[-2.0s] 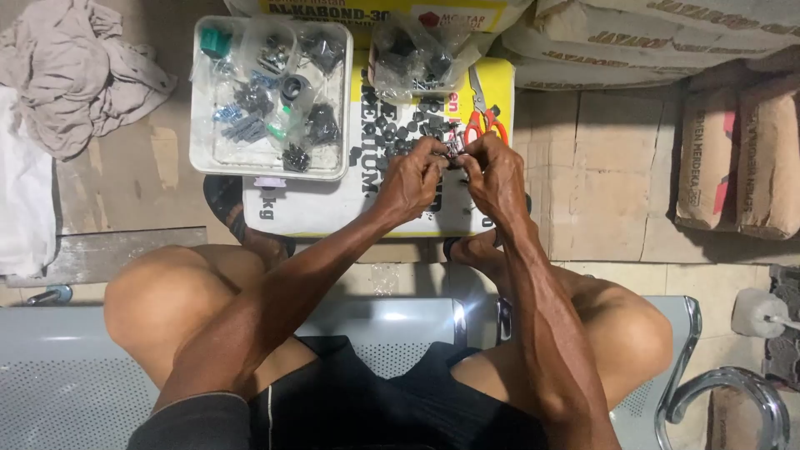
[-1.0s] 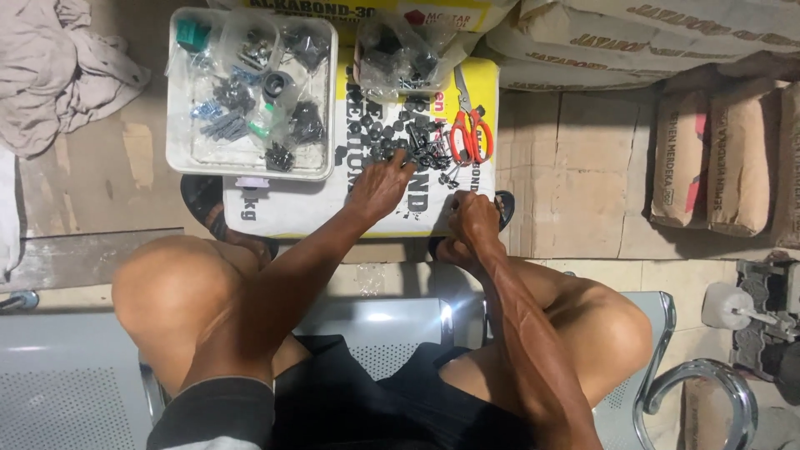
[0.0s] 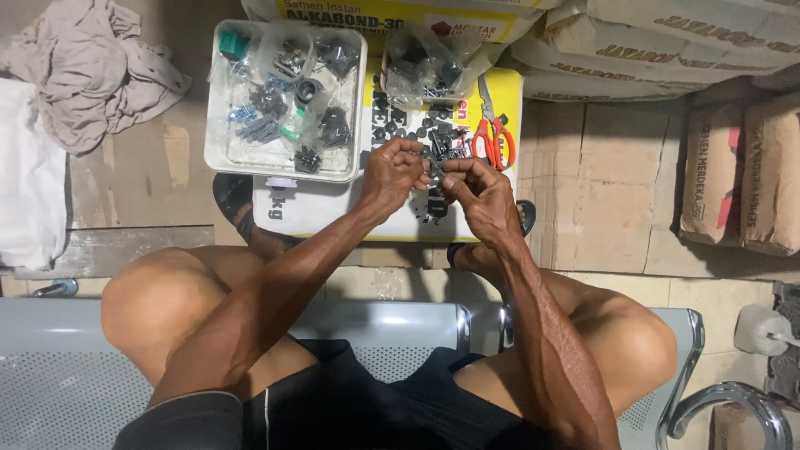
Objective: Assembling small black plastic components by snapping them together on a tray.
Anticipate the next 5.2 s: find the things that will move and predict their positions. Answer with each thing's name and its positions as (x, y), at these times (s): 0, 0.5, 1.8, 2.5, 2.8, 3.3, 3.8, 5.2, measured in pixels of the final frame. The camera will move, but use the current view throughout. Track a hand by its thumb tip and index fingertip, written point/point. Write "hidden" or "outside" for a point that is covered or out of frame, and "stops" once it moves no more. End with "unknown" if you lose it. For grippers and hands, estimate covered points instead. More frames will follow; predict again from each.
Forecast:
left hand: (421, 164)/(421, 152) (421, 164)/(423, 157) (430, 205)/(428, 204) (428, 193)/(430, 191) (441, 165)/(447, 150) (438, 166)/(444, 174) (449, 166)/(448, 162) (381, 186)/(378, 166)
right hand: (447, 181)/(444, 166) (444, 179)/(439, 170) (469, 183)/(478, 186) (452, 170)/(454, 159) (460, 164)/(458, 148) (459, 172)/(457, 163) (447, 170)/(451, 168) (405, 170)/(403, 163)

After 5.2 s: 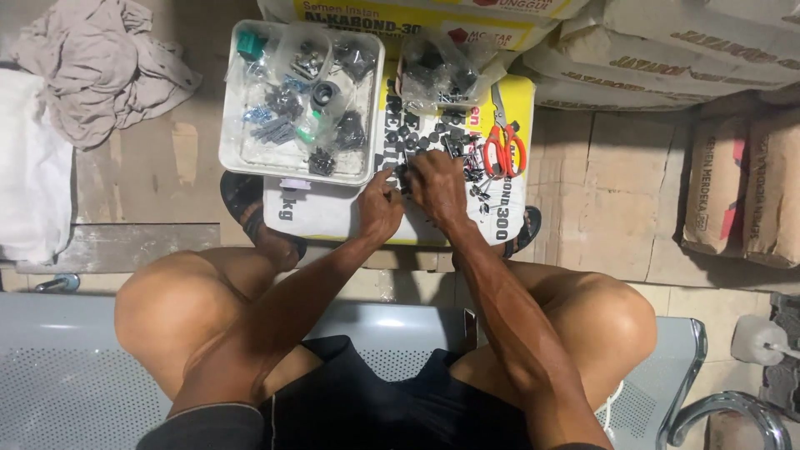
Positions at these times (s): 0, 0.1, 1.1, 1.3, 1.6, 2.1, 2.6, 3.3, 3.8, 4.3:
small black plastic clip with metal pin: hidden hidden hidden hidden (457, 155) (469, 166) (466, 161) hidden hidden hidden
left hand: (394, 190)/(391, 170) (396, 192)/(390, 169) (427, 179)/(433, 172) (423, 173)/(428, 167) (440, 164)/(452, 156) (458, 170)/(459, 179) (459, 152)/(457, 155) (401, 158)/(404, 161) (429, 170)/(429, 162) (439, 187)/(444, 188)
right hand: (419, 175)/(416, 168) (429, 166)/(427, 161) (454, 169)/(456, 164) (453, 167)/(454, 164) (463, 156)/(462, 149) (471, 173)/(472, 165) (459, 166)/(468, 156) (417, 176)/(423, 160) (452, 172)/(448, 168) (475, 179)/(472, 174)

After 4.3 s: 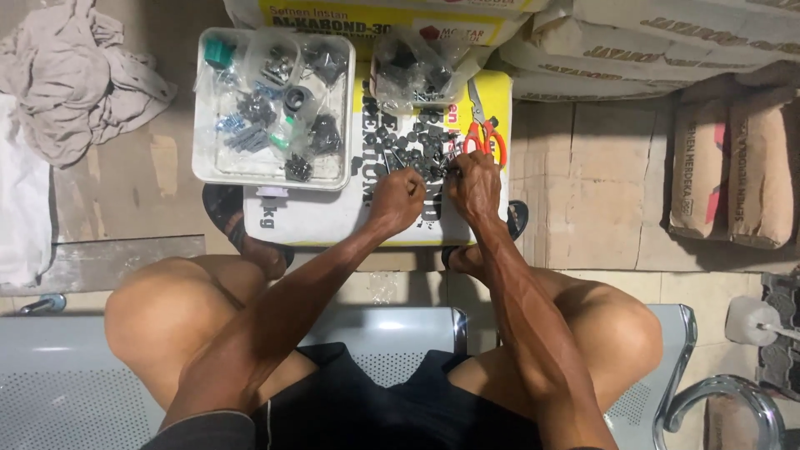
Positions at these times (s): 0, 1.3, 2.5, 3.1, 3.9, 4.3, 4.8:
small black plastic clip with metal pin: (455, 171) (426, 169) (461, 186) hidden hidden hidden hidden
left hand: (420, 186)/(424, 187) (416, 163)/(422, 170) (425, 173)/(421, 175) (399, 201)/(398, 205) (406, 191)/(406, 197) (429, 176)/(438, 157) (424, 170)/(429, 173)
right hand: (456, 176)/(452, 172) (432, 170)/(432, 162) (465, 196)/(472, 181) (418, 178)/(424, 173) (444, 172)/(441, 176) (444, 175)/(442, 162) (449, 174)/(446, 166)

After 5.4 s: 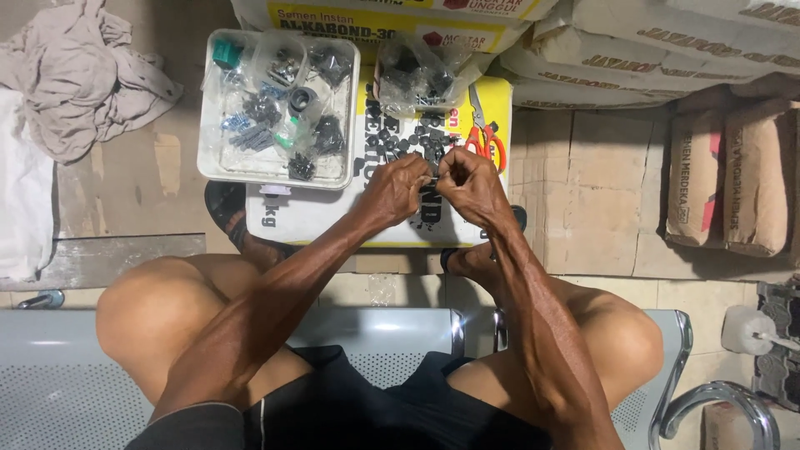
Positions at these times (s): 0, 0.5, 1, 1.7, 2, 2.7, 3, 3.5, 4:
small black plastic clip with metal pin: (434, 179) (442, 167) (445, 158) (439, 175) hidden hidden hidden hidden hidden
left hand: (424, 177)/(425, 184) (429, 166)/(434, 169) (442, 163)/(438, 158) (419, 193)/(423, 194) (413, 204)/(415, 203) (391, 183)/(392, 181) (384, 181)/(389, 177) (380, 183)/(383, 176) (388, 194)/(392, 181)
right hand: (444, 181)/(441, 177) (450, 172)/(443, 161) (444, 167)/(447, 160) (441, 183)/(442, 174) (426, 180)/(428, 175) (423, 181)/(425, 179) (417, 178)/(418, 177) (424, 163)/(420, 155) (458, 166)/(462, 164)

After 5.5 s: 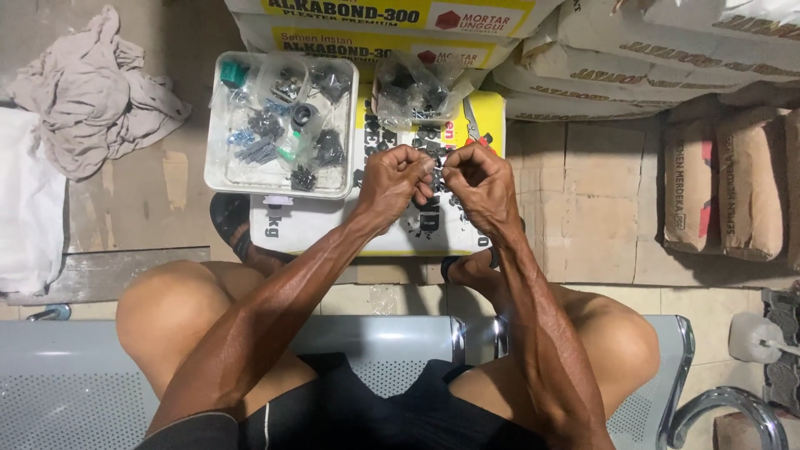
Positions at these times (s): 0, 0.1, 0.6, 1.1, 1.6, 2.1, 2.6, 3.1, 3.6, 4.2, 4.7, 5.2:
small black plastic clip with metal pin: (441, 170) (434, 172) (445, 164) (442, 191) hidden hidden hidden hidden hidden hidden hidden hidden
small black plastic clip with metal pin: hidden hidden hidden hidden hidden hidden hidden (447, 167) (440, 157) (424, 180) (432, 172) (453, 198)
left hand: (430, 162)/(430, 166) (430, 165)/(431, 169) (443, 158)/(440, 155) (428, 169)/(431, 173) (413, 206)/(416, 206) (383, 200)/(386, 198) (391, 198)/(397, 197) (395, 180)/(398, 176) (421, 160)/(423, 160) (417, 177)/(421, 181) (426, 164)/(428, 167) (436, 178)/(440, 179)
right hand: (445, 171)/(446, 167) (436, 174)/(439, 169) (442, 175)/(453, 162) (444, 199)/(452, 192) (425, 190)/(427, 183) (411, 179)/(406, 173) (453, 169)/(448, 161) (433, 164)/(439, 165) (444, 158)/(439, 151) (434, 184)/(428, 178) (432, 175)/(436, 168) (452, 212)/(455, 200)

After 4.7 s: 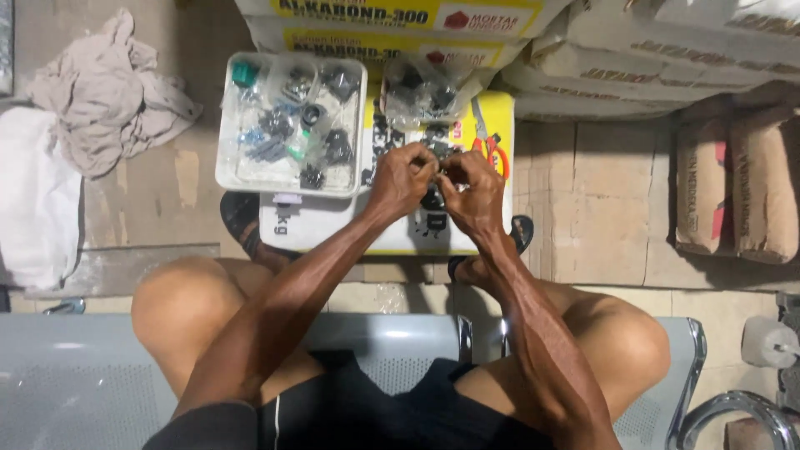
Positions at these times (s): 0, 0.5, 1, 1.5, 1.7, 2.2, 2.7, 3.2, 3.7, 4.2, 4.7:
small black plastic clip with metal pin: (440, 172) (461, 198) hidden hidden hidden hidden hidden hidden hidden hidden hidden
small black plastic clip with metal pin: hidden hidden hidden hidden hidden (454, 178) (446, 166) (441, 172) (442, 170) (452, 199) hidden
left hand: (434, 164)/(435, 168) (444, 179)/(448, 179) (422, 218)/(422, 221) (410, 211)/(413, 211) (413, 211)/(416, 211) (422, 209)/(422, 207) (430, 171)/(434, 174) (432, 171)/(434, 178) (436, 165)/(439, 165) (411, 171)/(410, 179) (406, 200)/(411, 195)
right hand: (440, 176)/(444, 168) (459, 212)/(462, 201) (430, 188)/(429, 183) (455, 173)/(452, 163) (466, 188)/(457, 185) (449, 185)/(449, 178) (451, 170)/(449, 159) (443, 176)/(444, 169) (442, 175)/(446, 165) (451, 209)/(453, 198) (422, 188)/(425, 181)

